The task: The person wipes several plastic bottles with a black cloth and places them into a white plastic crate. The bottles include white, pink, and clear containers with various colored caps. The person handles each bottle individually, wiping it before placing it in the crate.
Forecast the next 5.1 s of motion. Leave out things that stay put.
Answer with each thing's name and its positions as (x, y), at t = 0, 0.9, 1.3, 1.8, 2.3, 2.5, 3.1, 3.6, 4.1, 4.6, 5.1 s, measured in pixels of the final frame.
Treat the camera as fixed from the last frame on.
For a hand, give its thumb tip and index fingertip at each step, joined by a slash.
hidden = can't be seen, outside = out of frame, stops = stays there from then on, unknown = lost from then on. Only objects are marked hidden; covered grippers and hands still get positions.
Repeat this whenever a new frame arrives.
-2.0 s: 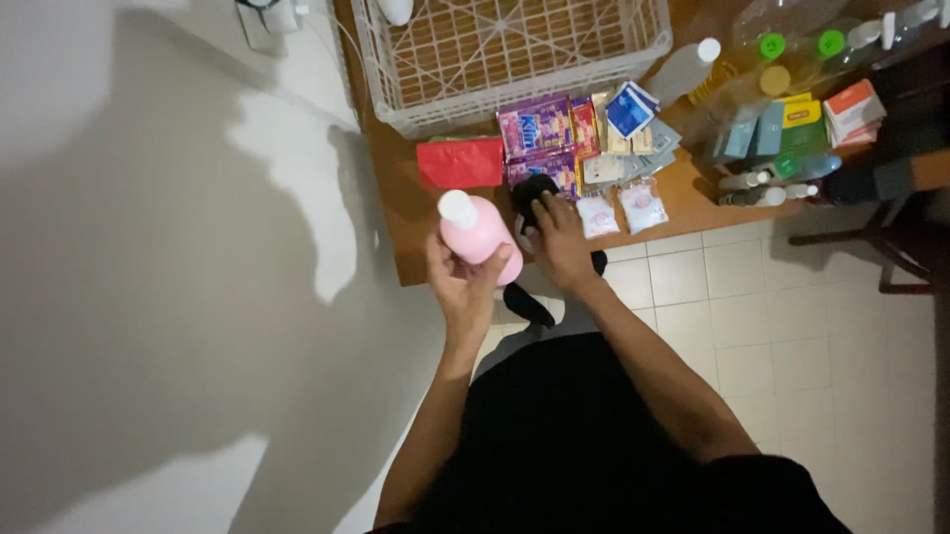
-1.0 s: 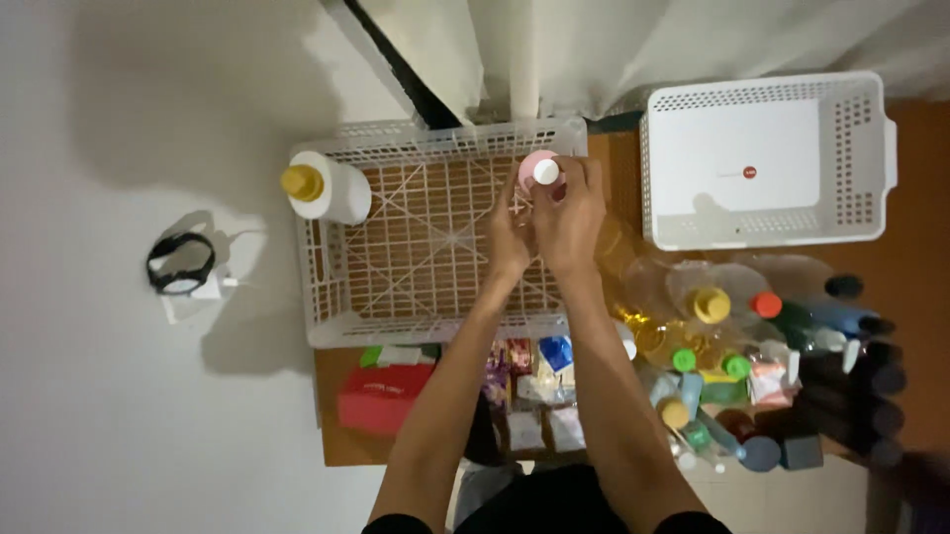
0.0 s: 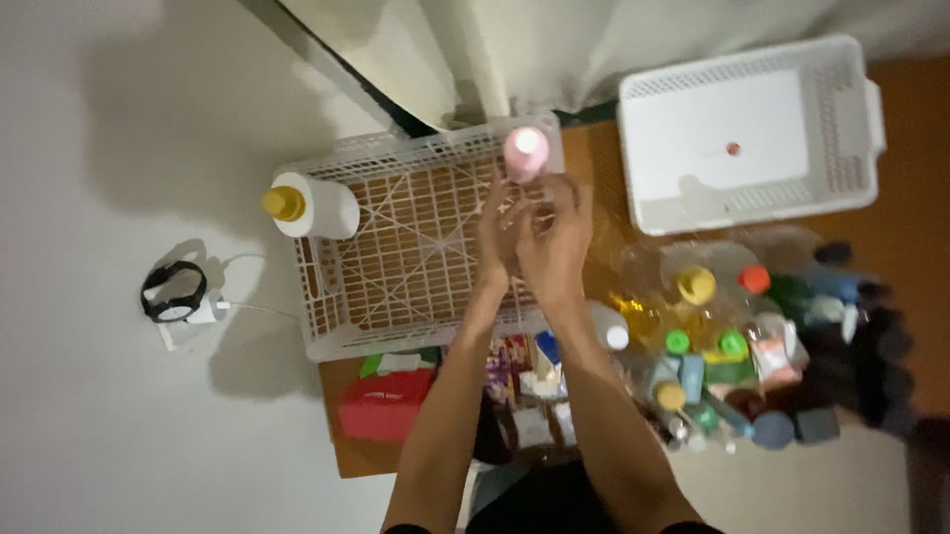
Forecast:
clear bottle with black cap: (794, 249) (794, 249) (839, 262) outside outside outside (450, 533) (484, 515) outside outside outside
black cloth: (493, 430) (493, 430) (493, 430) (493, 430) (493, 430) (494, 429) outside outside outside outside (538, 533)
left hand: (516, 202)/(499, 171) (823, 371)/(835, 335) (855, 361)/(865, 325) (897, 512)/(875, 407) outside outside outside/(418, 505) outside/(468, 490) outside/(506, 526) outside/(468, 533) outside
right hand: (533, 205)/(545, 173) (873, 272)/(885, 256) (838, 265)/(850, 231) outside (505, 490)/(511, 468) (482, 477)/(479, 445) outside outside outside outside outside/(517, 533)

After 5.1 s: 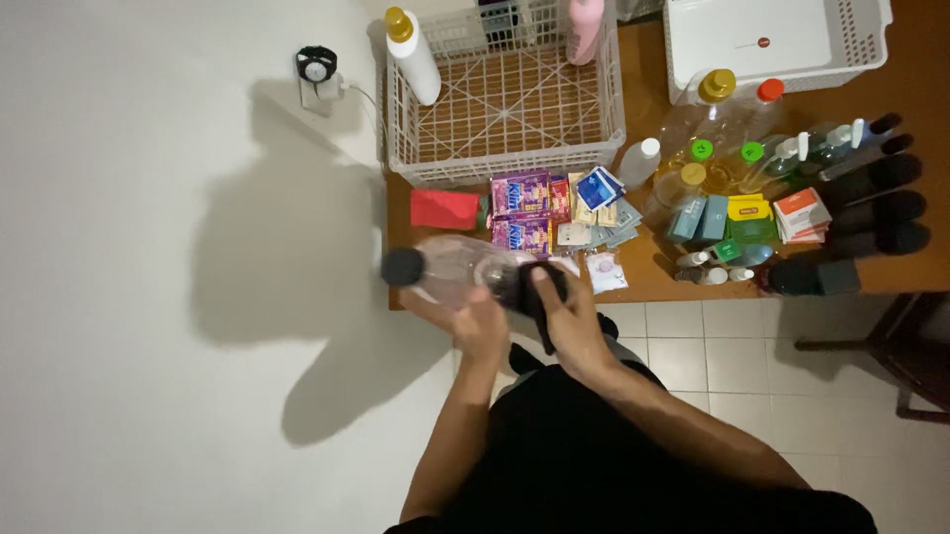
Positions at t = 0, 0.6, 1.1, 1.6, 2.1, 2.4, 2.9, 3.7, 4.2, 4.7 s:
clear bottle with black cap: (468, 276) (490, 275) (528, 323) (462, 248) (477, 248) (532, 307) (529, 323) (456, 252) (509, 268) (492, 322)
black cloth: (540, 292) (504, 268) (560, 239) (489, 287) (523, 287) (543, 214) (561, 251) (513, 292) (529, 263) (498, 241)
left hand: (483, 288)/(413, 260) (451, 270)/(498, 247) (502, 287)/(538, 289) (423, 260)/(482, 234) (435, 252)/(500, 236) (485, 265)/(554, 278) (496, 275)/(558, 292) (447, 268)/(440, 238) (493, 286)/(467, 259) (463, 300)/(490, 286)
right hand: (539, 276)/(524, 280) (491, 287)/(512, 217) (538, 229)/(536, 217) (491, 317)/(480, 269) (545, 317)/(529, 262) (512, 212)/(521, 176) (542, 248)/(533, 235) (519, 296)/(530, 252) (533, 261)/(543, 208) (473, 235)/(469, 212)

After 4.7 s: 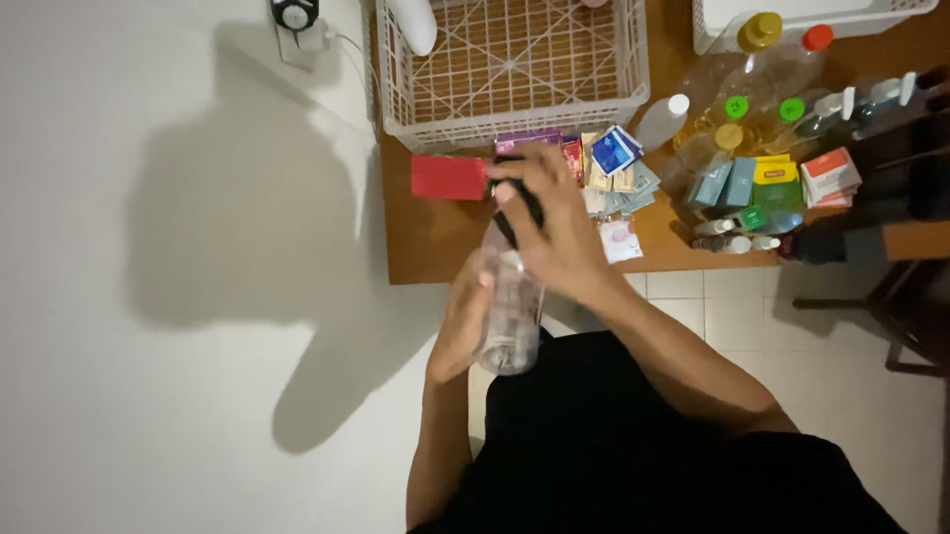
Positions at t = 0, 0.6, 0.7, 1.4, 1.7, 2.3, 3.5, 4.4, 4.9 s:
clear bottle with black cap: (512, 289) (408, 275) (423, 271) (432, 263) (469, 237) (565, 20) outside stops
black cloth: (518, 202) (501, 301) (514, 266) (526, 226) (534, 231) stops
left hand: (485, 268)/(509, 252) (423, 284)/(357, 274) (413, 280)/(383, 259) (440, 273)/(396, 247) (489, 254)/(433, 215) (577, 27)/outside outside (810, 24)/outside (852, 13)/outside
right hand: (497, 196)/(493, 170) (509, 285)/(497, 269) (507, 268)/(496, 248) (502, 255)/(495, 224) (528, 216)/(529, 197) outside outside outside (848, 21)/outside

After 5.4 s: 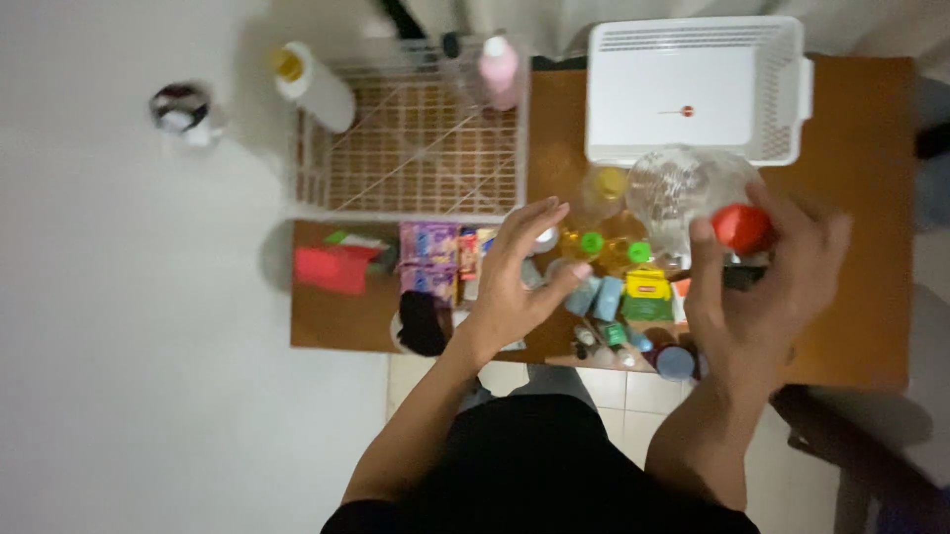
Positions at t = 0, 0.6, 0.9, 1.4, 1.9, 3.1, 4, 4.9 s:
ribbed clear bottle with orange cap: (695, 205) (347, 360) (319, 385) (339, 357) (360, 353) (380, 375) (351, 334) (419, 386)
black cloth: (422, 322) (422, 322) (421, 315) (301, 373) (297, 360) (348, 321) (330, 343) (368, 323)
left hand: (584, 269)/(564, 208) (317, 410)/(265, 356) (270, 432)/(242, 381) (254, 419)/(255, 358) (272, 424)/(279, 341) (287, 403)/(332, 358) (296, 411)/(273, 353) (298, 412)/(378, 362)
right hand: (700, 222)/(754, 193) (370, 331)/(382, 308) (396, 346)/(401, 322) (252, 419)/(251, 395) (240, 430)/(232, 386) (315, 336)/(335, 318) (276, 397)/(297, 330) (286, 351)/(333, 364)

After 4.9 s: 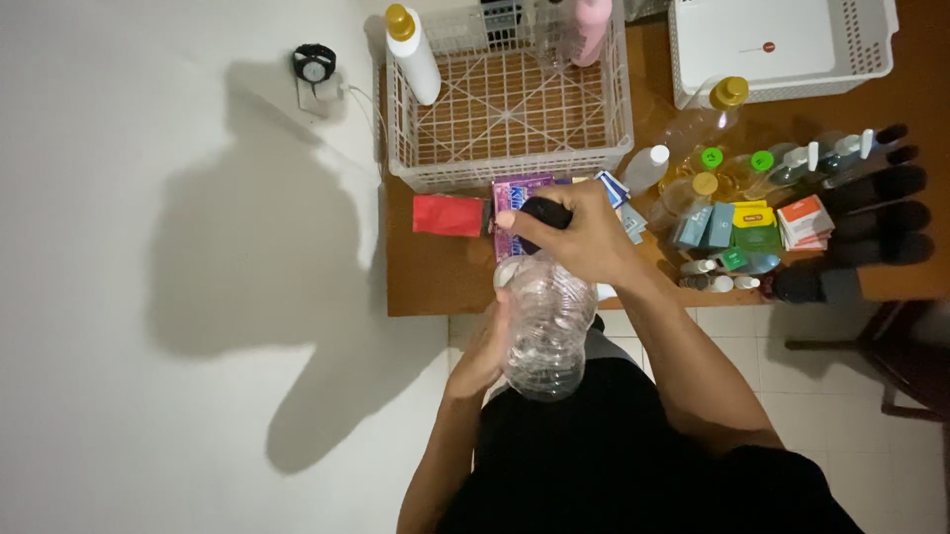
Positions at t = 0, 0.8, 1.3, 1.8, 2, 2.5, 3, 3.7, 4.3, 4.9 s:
ribbed clear bottle with orange cap: (546, 319) (460, 279) (523, 314) (535, 317) (475, 274) (425, 273) (519, 323) (429, 286) (518, 343) (492, 346)
black cloth: (543, 220) (520, 335) (513, 215) (544, 209) (504, 241) (545, 306) (536, 220) (530, 309) (516, 241) (512, 273)
left hand: (497, 294)/(539, 269) (505, 311)/(397, 280) (494, 307)/(509, 269) (522, 323)/(510, 260) (463, 298)/(450, 233) (446, 275)/(400, 241) (496, 324)/(504, 271) (456, 308)/(391, 284) (466, 326)/(519, 299) (465, 349)/(486, 277)
right hand: (503, 220)/(538, 241) (533, 279)/(495, 283) (504, 236)/(502, 188) (523, 193)/(526, 207) (503, 278)/(510, 224) (555, 271)/(529, 276) (512, 190)/(500, 184) (547, 280)/(524, 297) (481, 266)/(475, 253) (463, 271)/(478, 268)

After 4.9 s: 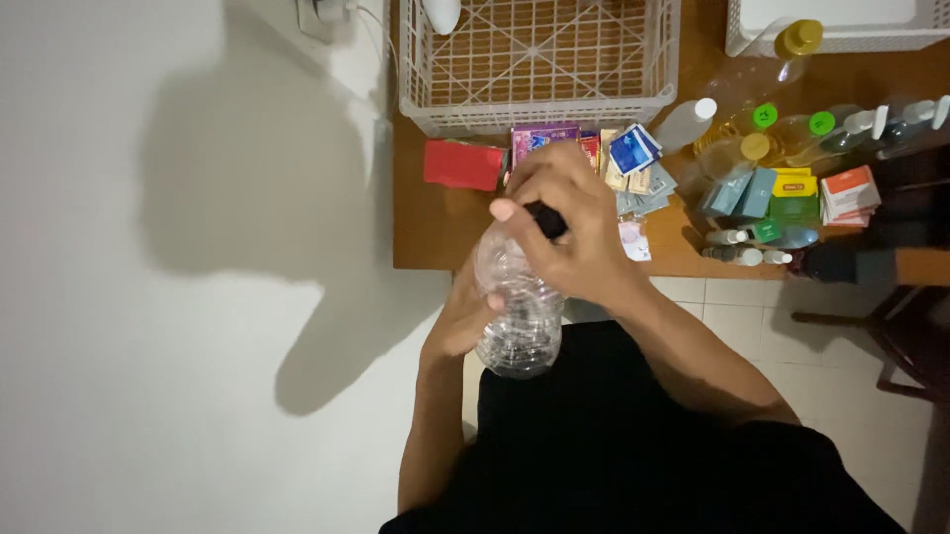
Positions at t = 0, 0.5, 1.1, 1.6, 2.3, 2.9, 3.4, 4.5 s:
ribbed clear bottle with orange cap: (520, 297) (512, 267) (424, 255) (477, 283) (409, 249) (534, 117) outside outside
black cloth: (545, 221) (536, 214) (515, 295) (495, 222) (534, 232) (545, 234) stops
left hand: (494, 298)/(515, 224) (491, 271)/(496, 222) (470, 277)/(367, 247) (423, 272)/(470, 238) (408, 262)/(377, 235) (558, 163)/(493, 92) (554, 6)/outside outside
right hand: (498, 213)/(515, 210) (538, 186)/(513, 164) (533, 245)/(506, 247) (467, 224)/(470, 172) (512, 236)/(513, 209) (585, 121)/(594, 79) outside outside

